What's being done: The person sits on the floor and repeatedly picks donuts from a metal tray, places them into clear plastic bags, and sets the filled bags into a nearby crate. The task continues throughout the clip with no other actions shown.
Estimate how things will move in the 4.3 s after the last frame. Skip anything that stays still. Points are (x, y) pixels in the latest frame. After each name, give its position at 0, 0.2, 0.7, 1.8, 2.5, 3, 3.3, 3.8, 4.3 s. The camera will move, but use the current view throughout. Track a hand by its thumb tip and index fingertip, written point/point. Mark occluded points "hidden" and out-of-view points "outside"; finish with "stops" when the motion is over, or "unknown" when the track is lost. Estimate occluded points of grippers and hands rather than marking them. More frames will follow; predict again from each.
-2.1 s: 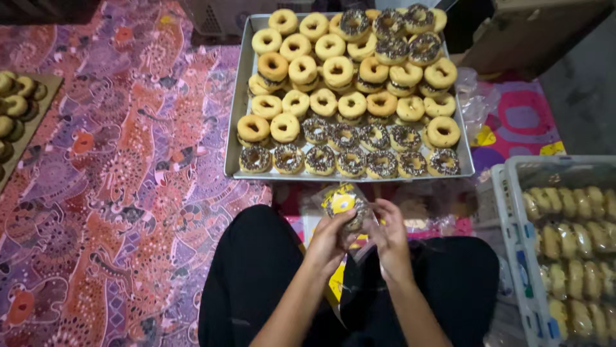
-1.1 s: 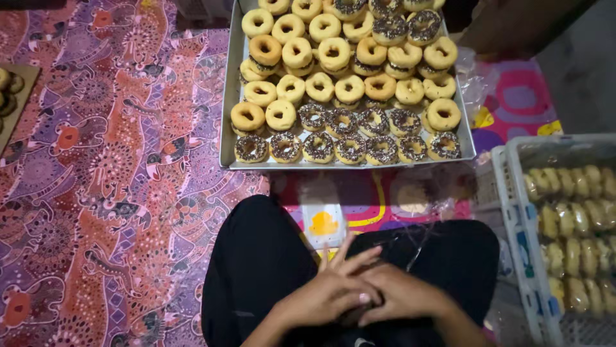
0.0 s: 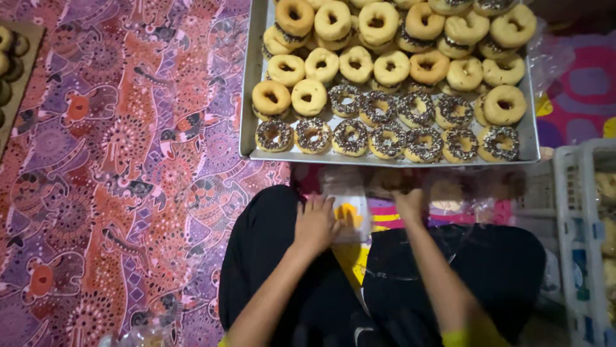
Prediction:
bagged sprinkle donut: (387, 182) (402, 190) (402, 190) (402, 190) (402, 190) (402, 190) (402, 190) (402, 190) hidden
chocolate sprinkle donut: (504, 104) (504, 104) (504, 104) (394, 254) (410, 293) (403, 339) (362, 294) (302, 239) hidden
clear bag with yellow label: (348, 216) (354, 219) (356, 220) (392, 244) (419, 307) outside (364, 301) (303, 237) hidden
left hand: (340, 222)/(332, 194) (344, 214)/(340, 186) (335, 195)/(321, 187) (395, 234)/(386, 211) (403, 276)/(414, 276) outside/(431, 345) (342, 268)/(348, 261) (294, 257)/(290, 254) (343, 214)/(335, 186)
right hand: (388, 210)/(393, 203) (354, 193)/(356, 187) (363, 224)/(362, 204) (432, 265)/(406, 240) (433, 302)/(426, 283) (399, 345)/(388, 315) (385, 273)/(369, 263) (327, 245)/(328, 241) (367, 199)/(373, 198)

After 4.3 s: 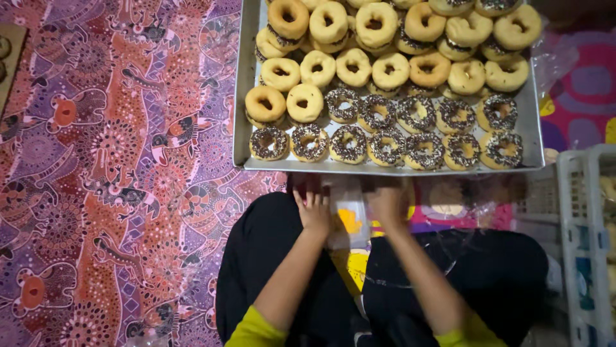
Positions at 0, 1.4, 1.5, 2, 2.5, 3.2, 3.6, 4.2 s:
chocolate sprinkle donut: (303, 102) (349, 237) (351, 236) (378, 251) (275, 216) (354, 270) (367, 339) outside
clear bag with yellow label: (347, 218) (314, 195) (333, 204) (364, 232) (283, 226) (352, 255) (377, 326) outside
left hand: (337, 213)/(327, 184) (289, 181)/(307, 173) (305, 187)/(327, 183) (356, 213)/(367, 202) (266, 207)/(280, 204) (339, 242)/(345, 230) (370, 307)/(380, 304) (396, 334)/(400, 330)
right hand: (360, 196)/(367, 194) (378, 232)/(355, 214) (379, 241)/(365, 221) (392, 259)/(390, 222) (351, 304)/(342, 301) (374, 236)/(369, 225) (436, 267)/(449, 269) (403, 327)/(403, 310)

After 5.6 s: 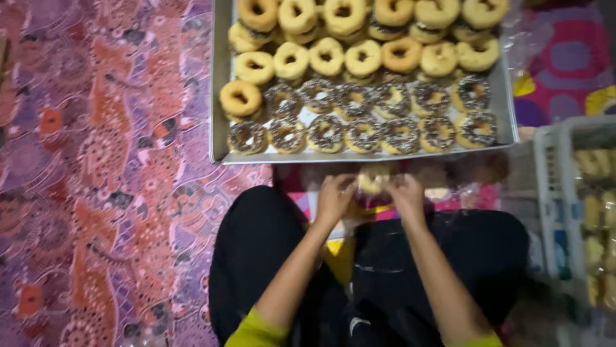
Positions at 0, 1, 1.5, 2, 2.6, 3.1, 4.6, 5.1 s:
chocolate sprinkle donut: (373, 179) outside hidden hidden hidden hidden hidden hidden
golden sprinkle donut: (240, 97) (240, 97) (240, 97) (240, 97) (240, 97) (240, 97) (351, 205) (358, 227)
clear bag with yellow label: (373, 179) outside hidden hidden hidden hidden hidden hidden
clear bag with yellow label: hidden (327, 201) (327, 201) (327, 201) (325, 203) (292, 183) (339, 188) (356, 223)
left hand: (354, 190)/(352, 180) (350, 215)/(348, 198) (309, 216)/(305, 204) (299, 188)/(294, 185) (310, 204)/(312, 203) (253, 187)/(224, 164) (333, 202)/(337, 184) (354, 241)/(354, 211)
right hand: (392, 187)/(397, 178) outside (593, 225)/outside (340, 201)/(353, 183) (341, 219)/(342, 199) (296, 235)/(296, 200) (388, 231)/(367, 205) (375, 227)/(372, 219)

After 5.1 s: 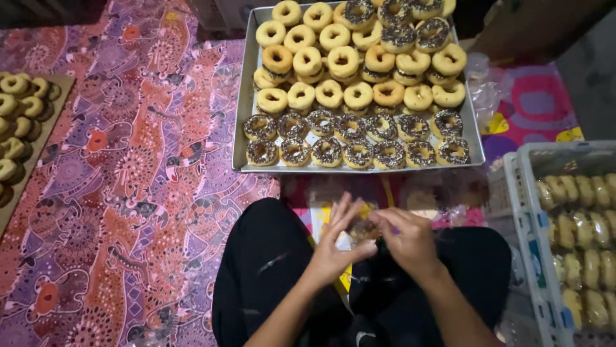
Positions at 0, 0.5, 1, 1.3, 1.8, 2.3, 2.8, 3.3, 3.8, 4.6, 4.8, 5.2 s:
golden sprinkle donut: (364, 229) (371, 267) (362, 290) (336, 265) (299, 228) (326, 214) (379, 186) stops
clear bag with yellow label: (362, 224) (370, 262) (361, 288) (334, 261) (297, 224) (326, 211) (379, 186) stops
left hand: (359, 231)/(360, 206) (362, 244)/(372, 244) (354, 261)/(359, 264) (357, 285)/(363, 277) (276, 233)/(277, 229) (298, 235)/(289, 215) (323, 214)/(318, 189) (324, 217)/(312, 191) (301, 192)/(292, 179) (329, 215)/(325, 204) (330, 213)/(325, 207) (320, 200)/(317, 195)
right hand: (378, 217)/(376, 211) (377, 257)/(369, 237) (366, 268)/(370, 260) (388, 259)/(365, 219) (314, 223)/(312, 221) (337, 214)/(339, 207) (315, 192)/(314, 179) (314, 190)/(309, 168) (322, 204)/(332, 202) (343, 239)/(337, 213) (342, 221)/(343, 209) (330, 201)/(331, 197)

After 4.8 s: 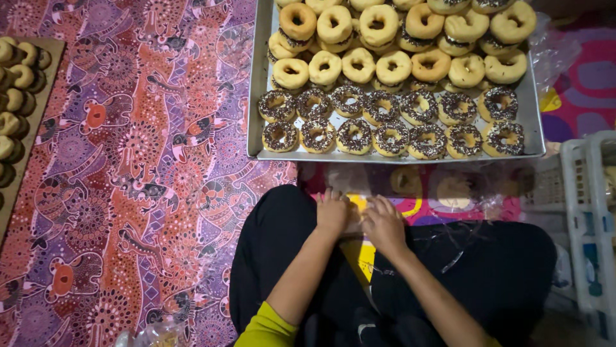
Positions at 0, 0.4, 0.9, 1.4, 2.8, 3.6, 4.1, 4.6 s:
chocolate sprinkle donut: (353, 137) (353, 137) (353, 137) (353, 137) (397, 244) (421, 256) (387, 234) (380, 273)
clear bag with yellow label: (354, 204) (348, 196) (361, 215) (354, 252) (338, 226) (389, 249) (386, 239) (384, 282)
left hand: (350, 208)/(344, 200) (338, 194)/(335, 188) (345, 192)/(355, 191) (350, 224)/(365, 221) (349, 216)/(356, 201) (398, 248)/(391, 223) (376, 230)/(388, 224) (364, 261)/(366, 249)
right hand: (365, 221)/(366, 208) (350, 196)/(350, 191) (383, 234)/(377, 225) (355, 258)/(358, 242) (390, 262)/(447, 230) (412, 281)/(475, 252) (388, 260)/(437, 228) (392, 261)/(384, 251)

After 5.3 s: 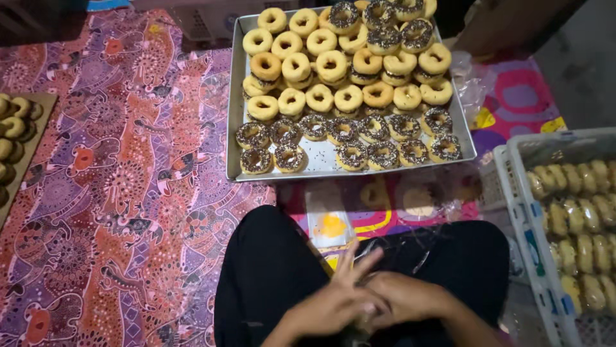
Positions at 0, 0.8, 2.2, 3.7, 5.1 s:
chocolate sprinkle donut: (371, 310) (284, 252) (374, 189) stops
chocolate sprinkle donut: (289, 158) (289, 158) (289, 158) (295, 157) (339, 234)
clear bag with yellow label: (371, 310) (284, 250) (374, 189) stops
clear bag with yellow label: (329, 222) (329, 222) (323, 214) (295, 222) (307, 213)
left hand: (370, 308)/(379, 299) (280, 272)/(274, 264) (315, 201)/(309, 187) (280, 215)/(295, 208) (290, 210)/(309, 202)
right hand: (377, 327)/(371, 311) (305, 255)/(309, 252) (331, 199)/(329, 198) (285, 167)/(308, 118) (338, 252)/(363, 205)

